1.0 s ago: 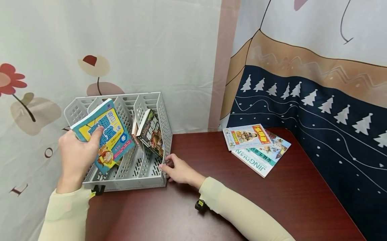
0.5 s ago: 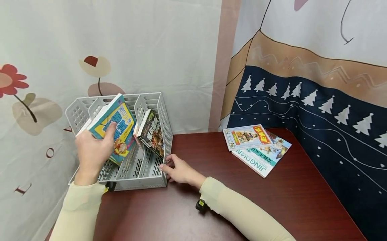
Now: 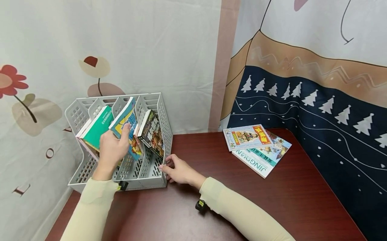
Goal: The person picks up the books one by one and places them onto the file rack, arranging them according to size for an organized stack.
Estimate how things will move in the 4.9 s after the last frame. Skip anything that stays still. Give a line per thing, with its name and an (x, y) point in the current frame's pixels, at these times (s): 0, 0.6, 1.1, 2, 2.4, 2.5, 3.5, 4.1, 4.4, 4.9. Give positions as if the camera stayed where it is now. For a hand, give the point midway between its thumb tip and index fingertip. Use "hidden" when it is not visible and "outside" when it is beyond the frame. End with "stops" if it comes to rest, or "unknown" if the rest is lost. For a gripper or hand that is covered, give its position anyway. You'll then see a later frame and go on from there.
blue and yellow book: (128, 131) (136, 136) (137, 138) hidden hidden hidden (136, 139) stops
left hand: (117, 136) (127, 130) (125, 125) (129, 124) (131, 124) (133, 126) (214, 159) (214, 165) stops
right hand: (156, 165) (156, 165) (155, 165) (156, 165) (160, 165) (165, 164) (241, 134) (256, 136) (257, 138) (261, 136)

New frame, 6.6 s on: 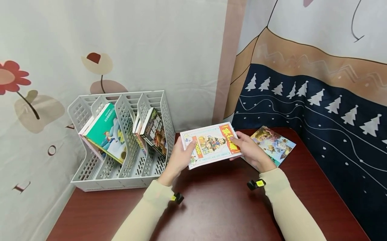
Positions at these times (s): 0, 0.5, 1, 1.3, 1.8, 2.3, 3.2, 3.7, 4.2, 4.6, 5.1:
white cartoon book with orange title banner: (211, 145) (216, 152) (214, 161) (213, 156) (209, 142) (207, 139) (206, 146) (202, 154) (198, 157) (192, 155) (174, 152)
left hand: (188, 139) (187, 138) (201, 156) (199, 150) (194, 142) (193, 140) (188, 135) (185, 134) (186, 139) (182, 139) (161, 137)
right hand: (224, 136) (227, 134) (221, 137) (224, 132) (217, 134) (210, 138) (210, 138) (205, 145) (200, 150) (199, 155) (190, 166)

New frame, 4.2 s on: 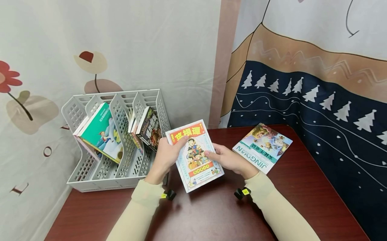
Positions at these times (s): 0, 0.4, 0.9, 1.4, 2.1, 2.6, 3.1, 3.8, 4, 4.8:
white cartoon book with orange title banner: (194, 155) (189, 154) (170, 152) (142, 153) (110, 153) (98, 150) (85, 139) (116, 129) (125, 127) (132, 125)
left hand: (182, 138) (178, 138) (157, 136) (126, 137) (91, 139) (78, 135) (65, 126) (104, 122) (114, 124) (127, 121)
right hand: (197, 149) (195, 154) (187, 165) (172, 173) (156, 162) stops

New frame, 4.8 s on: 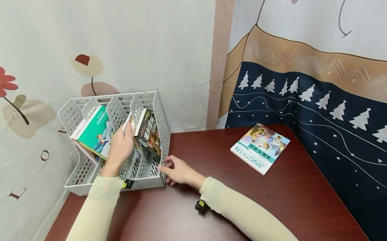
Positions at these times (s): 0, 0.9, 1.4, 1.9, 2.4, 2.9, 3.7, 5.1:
white cartoon book with orange title banner: (129, 127) (135, 140) (123, 134) stops
white and teal JINGDIAN book: (260, 148) (260, 148) (260, 148) (260, 148) (258, 148) (256, 149) (249, 152) (249, 146)
left hand: (124, 123) (122, 122) (169, 145) (229, 166) (235, 168) (234, 170) (235, 169) (224, 159)
right hand: (154, 165) (164, 164) (206, 146) (250, 127) (267, 135) (272, 137) (267, 137) (258, 129)

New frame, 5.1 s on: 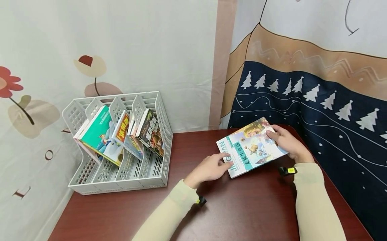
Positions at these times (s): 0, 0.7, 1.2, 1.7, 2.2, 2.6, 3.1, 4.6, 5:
white and teal JINGDIAN book: (252, 147) (233, 133) (219, 136) (213, 141) (216, 157) (214, 158) (214, 139) (193, 149) (170, 151)
left hand: (227, 159) (202, 134) (191, 132) (187, 132) (194, 140) (194, 140) (180, 124) (181, 135) (157, 134)
right hand: (261, 130) (247, 121) (234, 127) (233, 129) (226, 140) (221, 148) (225, 134) (205, 155) (199, 161)

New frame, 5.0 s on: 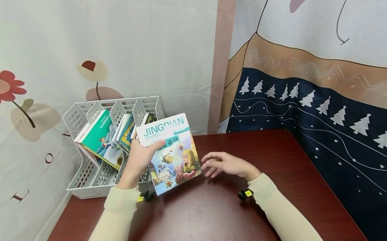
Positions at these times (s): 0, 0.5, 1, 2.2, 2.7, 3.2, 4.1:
white and teal JINGDIAN book: (170, 153) (145, 157) (113, 160) hidden (37, 164) (46, 145) (78, 128)
left hand: (157, 137) (131, 142) (96, 147) unknown
right hand: (198, 164) (179, 168) (159, 169) (155, 172) stops

